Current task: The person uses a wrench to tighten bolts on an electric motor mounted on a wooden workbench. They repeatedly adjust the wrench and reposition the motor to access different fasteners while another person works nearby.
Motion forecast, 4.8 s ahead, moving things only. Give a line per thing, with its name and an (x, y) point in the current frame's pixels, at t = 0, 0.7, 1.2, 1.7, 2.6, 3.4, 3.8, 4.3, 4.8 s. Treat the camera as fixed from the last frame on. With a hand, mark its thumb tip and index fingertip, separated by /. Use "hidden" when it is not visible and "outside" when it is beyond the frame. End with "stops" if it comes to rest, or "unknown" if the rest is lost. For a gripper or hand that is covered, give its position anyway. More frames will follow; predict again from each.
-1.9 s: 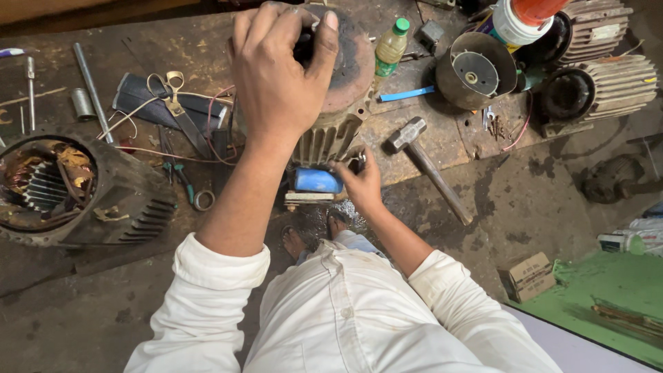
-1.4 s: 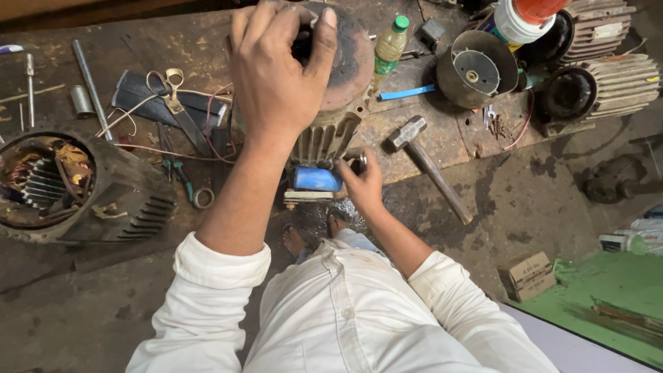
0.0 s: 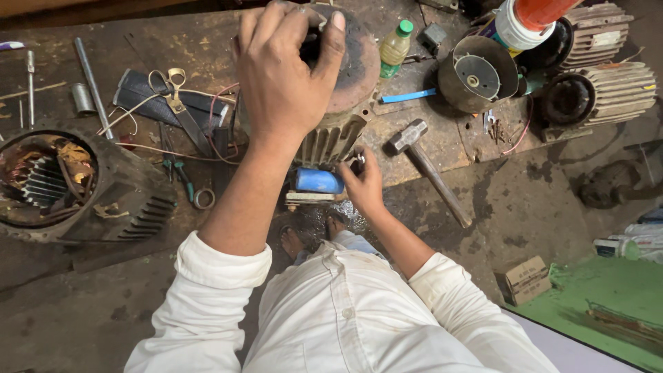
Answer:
finned electric motor with blue capacitor: (327, 105) (328, 105) (328, 104) (329, 106) (331, 106) (329, 106) (329, 106) (332, 105) (346, 91)
steel wrench with green grip: (355, 160) (354, 158) (355, 162) (355, 160) (354, 160) (352, 161) (354, 164) (504, 158) (498, 133)
left hand: (345, 21)/(319, 32) (346, 23)/(317, 36) (344, 21)/(316, 37) (335, 23)/(315, 35) (331, 32)/(315, 37) (332, 28)/(314, 39) (332, 28)/(314, 34) (320, 45)/(309, 37) (311, 31)/(299, 40)
right hand: (338, 161)/(347, 150) (335, 161)/(345, 146) (332, 162)/(345, 145) (335, 163)/(346, 150) (337, 167)/(343, 157) (333, 168)/(345, 157) (339, 168)/(346, 158) (487, 148)/(492, 153) (495, 132)/(495, 129)

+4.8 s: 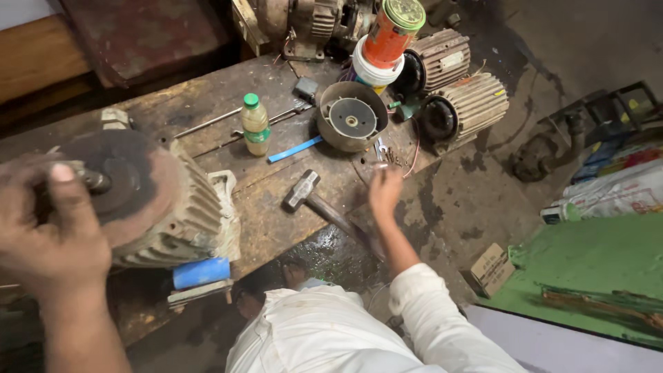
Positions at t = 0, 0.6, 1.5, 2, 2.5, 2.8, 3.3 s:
finned electric motor with blue capacitor: (150, 207) (170, 208) (152, 214) (151, 210) (150, 208) (150, 205) (156, 205)
steel wrench with green grip: (381, 166) (236, 176) (266, 238) (249, 230) (233, 209) (225, 217) (242, 228)
left hand: (63, 176)/(73, 176) (125, 174)/(76, 173) (114, 155)/(121, 147) unknown
right hand: (378, 166)/(378, 163) (225, 179)/(222, 157) (266, 237)/(262, 217) (234, 222)/(227, 221) (228, 220)/(225, 219) (221, 229)/(216, 230) (225, 234)/(225, 242)

